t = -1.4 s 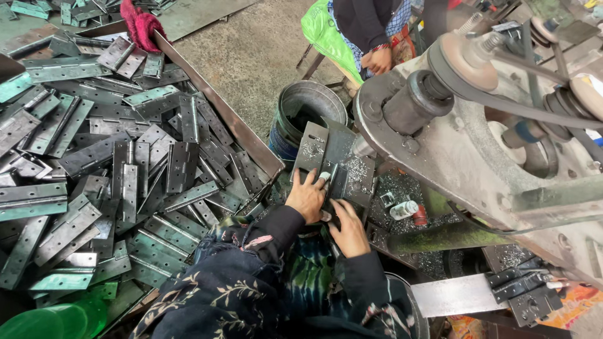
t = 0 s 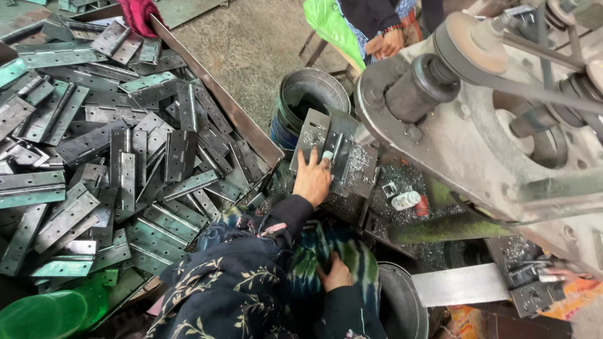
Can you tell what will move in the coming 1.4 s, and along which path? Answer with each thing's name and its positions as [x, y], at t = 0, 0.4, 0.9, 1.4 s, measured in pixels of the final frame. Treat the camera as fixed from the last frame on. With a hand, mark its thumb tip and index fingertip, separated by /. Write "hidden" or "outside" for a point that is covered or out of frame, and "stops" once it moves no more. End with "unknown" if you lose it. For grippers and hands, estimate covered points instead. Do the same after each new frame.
dark steel hinge: [335, 154] [334, 147] [335, 147] [341, 142]
left hand: [326, 181]/[324, 172] [327, 171]/[325, 164] [329, 178]/[324, 169] [333, 171]/[328, 157]

